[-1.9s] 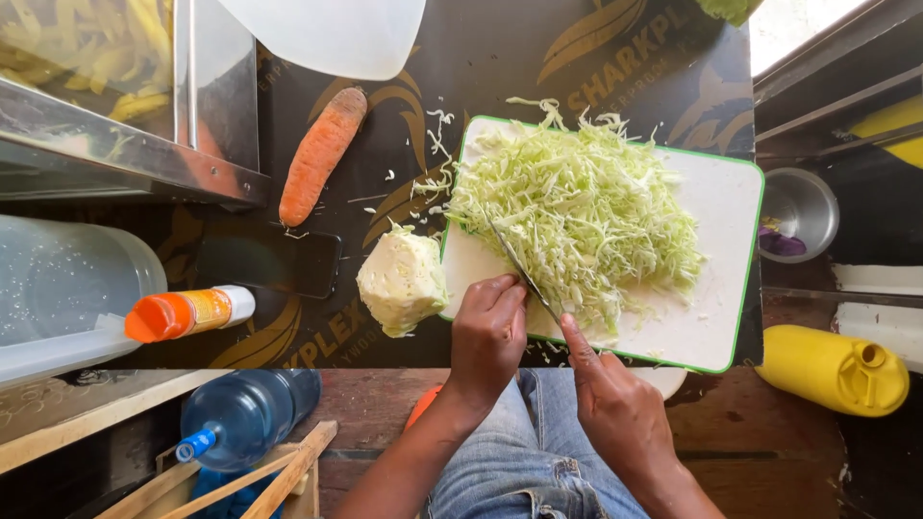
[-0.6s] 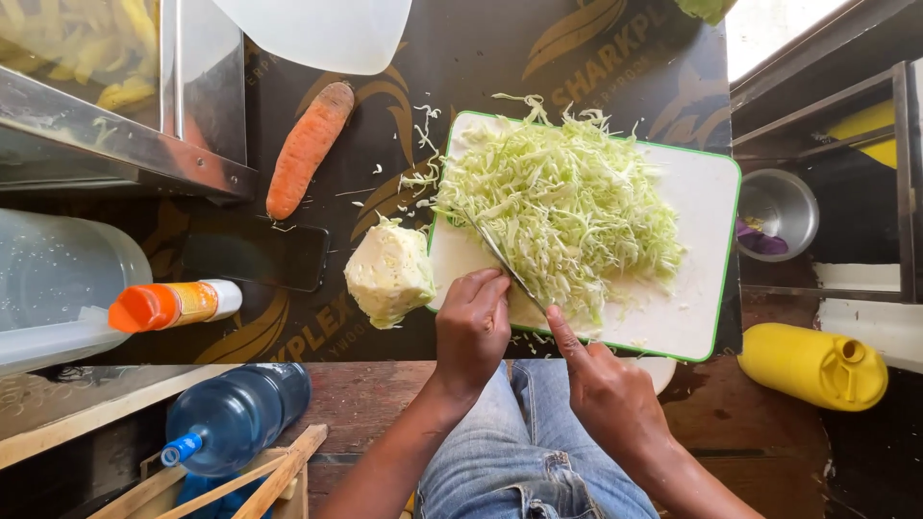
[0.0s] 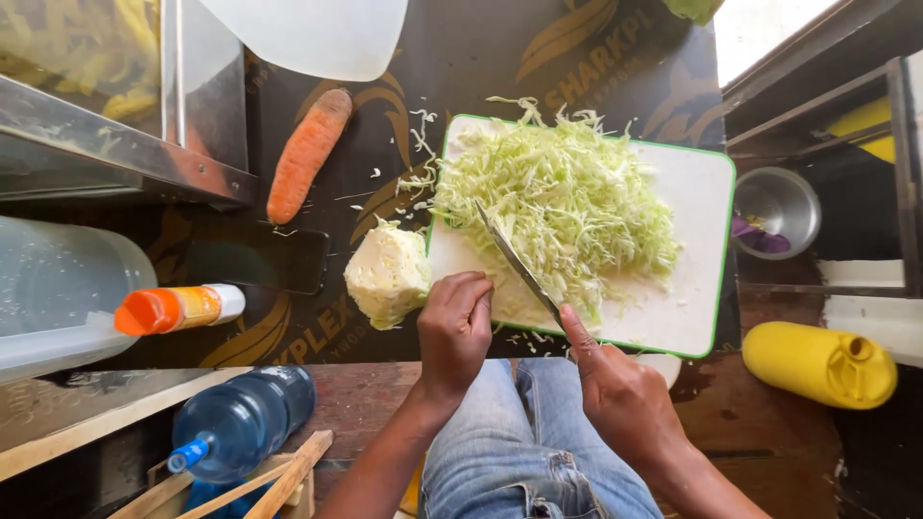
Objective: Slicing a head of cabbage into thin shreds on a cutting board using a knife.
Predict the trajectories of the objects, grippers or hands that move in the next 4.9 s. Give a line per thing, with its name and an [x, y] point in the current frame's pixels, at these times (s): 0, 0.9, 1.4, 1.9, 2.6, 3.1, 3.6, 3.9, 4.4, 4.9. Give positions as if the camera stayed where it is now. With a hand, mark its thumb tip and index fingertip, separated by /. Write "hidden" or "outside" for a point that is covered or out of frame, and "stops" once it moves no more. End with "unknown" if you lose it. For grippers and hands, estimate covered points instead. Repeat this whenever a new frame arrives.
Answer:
kitchen knife: [529, 278] [504, 278] [556, 285] [598, 280] [547, 280] [529, 282] [530, 278] [536, 275] [537, 277] [527, 282]
left hand: [481, 291]/[492, 285] [476, 277]/[483, 262] [494, 292]/[497, 283] [546, 301]/[561, 273] [484, 299]/[503, 280] [498, 283]/[509, 274] [498, 295]/[512, 268] [501, 298]/[505, 301] [474, 314]/[512, 294] [481, 303]/[488, 288]
right hand: [596, 363]/[567, 314] [564, 352]/[530, 298] [601, 364]/[593, 315] [620, 374]/[629, 325] [572, 364]/[578, 318] [554, 369]/[560, 320] [555, 366]/[561, 319] [556, 360]/[566, 313] [560, 362]/[568, 315] [552, 368]/[558, 322]

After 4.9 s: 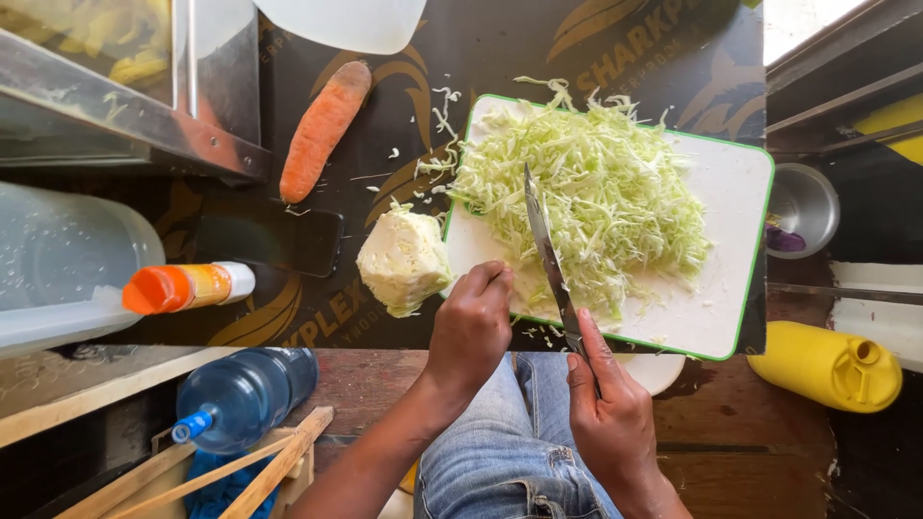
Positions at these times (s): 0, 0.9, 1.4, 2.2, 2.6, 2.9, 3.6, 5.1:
kitchen knife: [554, 271] [515, 280] [526, 288] [528, 289] [555, 276] [521, 299] [607, 254] [713, 261]
left hand: [503, 290]/[511, 275] [487, 288]/[503, 287] [487, 286]/[505, 276] [489, 284]/[503, 279] [496, 278]/[508, 265] [445, 304]/[443, 299] [601, 365]/[532, 306] [691, 354]/[618, 337]
right hand: [574, 362]/[584, 314] [571, 363]/[542, 314] [591, 367]/[556, 320] [603, 376]/[569, 327] [625, 351]/[592, 303] [597, 379]/[576, 334] [642, 350]/[648, 299] [742, 361]/[754, 304]

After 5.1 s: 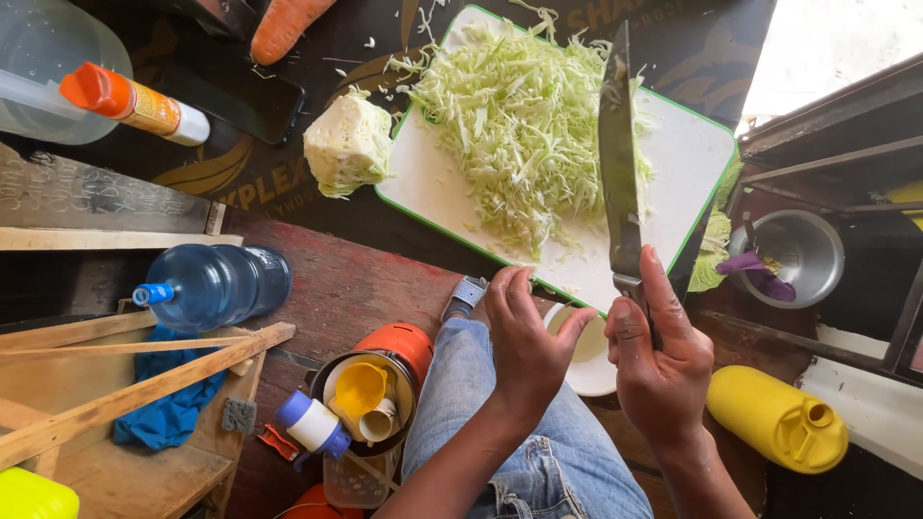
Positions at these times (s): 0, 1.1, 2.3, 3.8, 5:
kitchen knife: [623, 202] [698, 249] [505, 149] [445, 196] [442, 184]
pale cabbage chunk: [349, 144] [349, 144] [401, 163] [411, 168] [411, 167]
left hand: [593, 307]/[528, 271] [594, 200]/[605, 200] [397, 145]/[390, 135] [390, 145]/[384, 134] [390, 149]/[383, 139]
right hand: [622, 306]/[649, 253] [671, 354]/[717, 302] [471, 236]/[514, 198] [466, 292]/[458, 235] [465, 283]/[462, 224]

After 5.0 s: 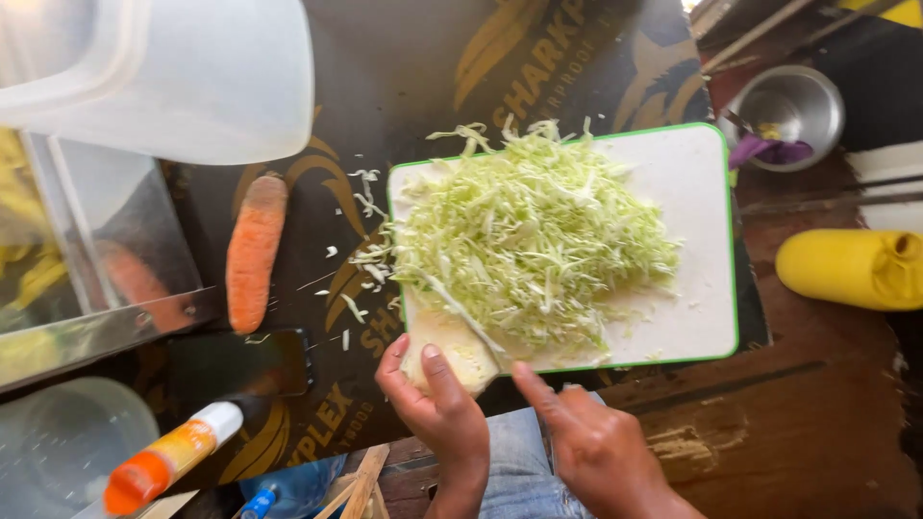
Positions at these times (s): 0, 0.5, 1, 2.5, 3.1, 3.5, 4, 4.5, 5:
kitchen knife: [482, 336] [485, 337] [483, 330] [491, 294] [484, 303] [450, 335] [527, 301] [535, 311] [582, 331]
pale cabbage chunk: [448, 347] [449, 346] [450, 348] [363, 425] [363, 424] [356, 426] [402, 386] [445, 332] [429, 347]
left hand: [426, 354]/[409, 340] [425, 353]/[405, 341] [425, 357]/[405, 344] [306, 451]/[298, 431] [303, 447]/[299, 424] [293, 452]/[292, 428] [352, 403]/[350, 373] [419, 345]/[408, 323] [391, 367]/[381, 343]
right hand: [561, 417]/[526, 369] [558, 422]/[528, 375] [567, 420]/[531, 374] [545, 368]/[525, 320] [528, 379]/[517, 330] [522, 413]/[499, 370] [603, 355]/[569, 318] [619, 368]/[585, 329] [666, 386]/[639, 351]

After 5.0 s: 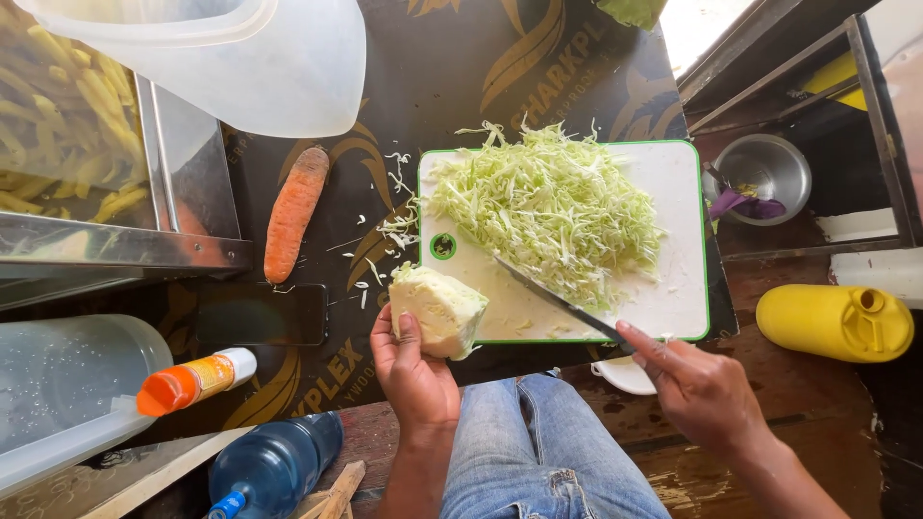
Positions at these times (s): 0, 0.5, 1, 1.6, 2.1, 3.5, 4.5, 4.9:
kitchen knife: [574, 308] [589, 301] [523, 266] [533, 285] [505, 318] [493, 310] [480, 307] [511, 317]
pale cabbage chunk: [437, 310] [449, 316] [489, 325] [476, 326] [478, 323] [469, 329] stops
left hand: [403, 320]/[394, 304] [413, 324]/[401, 301] [487, 340]/[472, 302] [483, 325]/[441, 306] [471, 311]/[457, 301] [467, 318]/[455, 305] [460, 323]/[447, 308] [459, 322]/[446, 308]
right hand: [646, 360]/[623, 325] [661, 355]/[639, 319] [555, 356]/[558, 311] [576, 361]/[574, 318] [576, 394]/[538, 353] [567, 377]/[527, 337] [562, 378]/[521, 341] [592, 387]/[551, 346]

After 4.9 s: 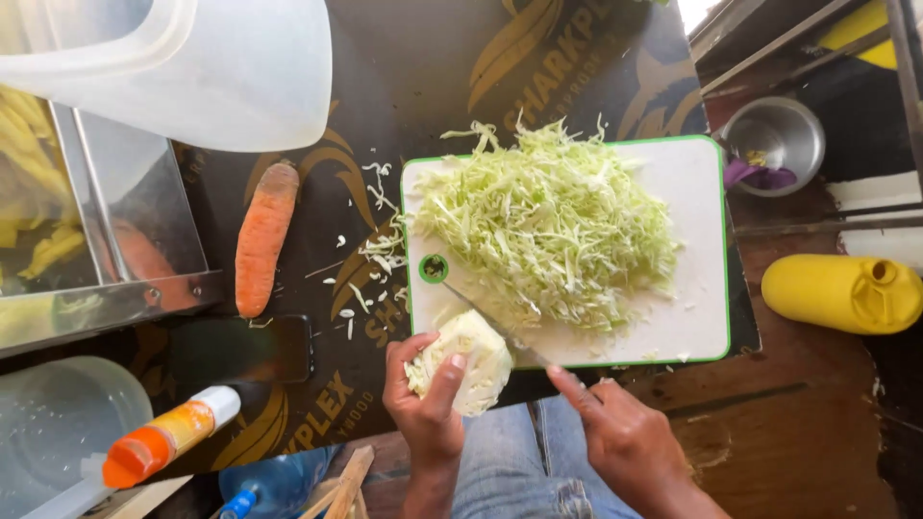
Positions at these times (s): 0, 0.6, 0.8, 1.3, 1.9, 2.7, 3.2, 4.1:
kitchen knife: [512, 339] [512, 336] [472, 331] [478, 337] [464, 334] [489, 337] [538, 317] [491, 327]
pale cabbage chunk: [461, 363] [462, 362] [460, 365] [459, 368] [455, 368] [461, 365] [465, 336] [466, 350]
left hand: [454, 358]/[439, 341] [453, 358]/[440, 340] [453, 361]/[439, 341] [454, 361]/[439, 347] [449, 364]/[435, 345] [453, 361]/[439, 342] [446, 351]/[422, 330] [483, 338]/[449, 312]
right hand: [601, 414]/[557, 373] [604, 411]/[557, 371] [564, 409]/[524, 372] [573, 410]/[530, 374] [568, 411]/[523, 370] [577, 402]/[534, 364] [617, 388]/[579, 345] [573, 409]/[531, 360]

